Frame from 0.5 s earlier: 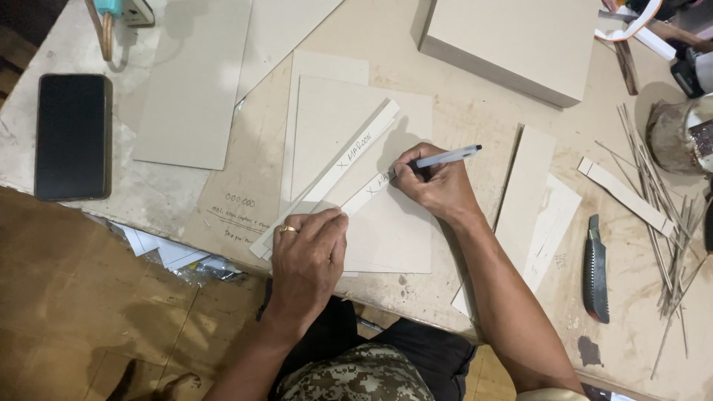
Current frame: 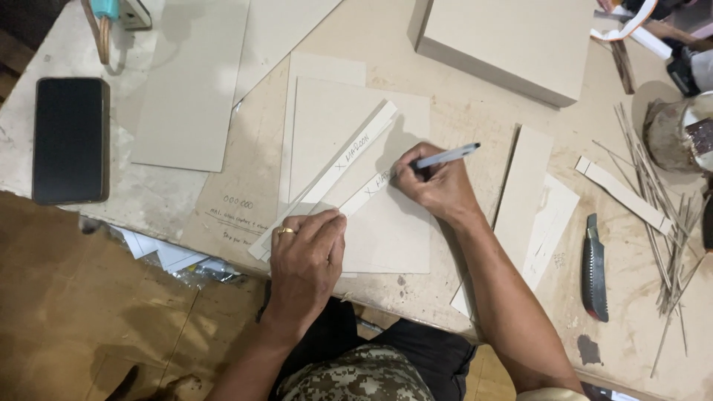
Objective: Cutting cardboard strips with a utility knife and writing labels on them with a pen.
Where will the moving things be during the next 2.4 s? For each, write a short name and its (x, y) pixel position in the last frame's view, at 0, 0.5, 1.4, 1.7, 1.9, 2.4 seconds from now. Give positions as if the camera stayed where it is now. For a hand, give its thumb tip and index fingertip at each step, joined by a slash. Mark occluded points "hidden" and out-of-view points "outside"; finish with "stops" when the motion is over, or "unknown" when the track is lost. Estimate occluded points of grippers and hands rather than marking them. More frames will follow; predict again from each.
grey pen with black tip: (444, 156) (446, 151) (453, 149) (453, 146) (452, 145) (499, 141)
right hand: (394, 170)/(392, 165) (398, 166)/(396, 159) (403, 162)/(401, 158) (404, 160)/(403, 155) (406, 163)/(406, 159) (455, 139)/(453, 142)

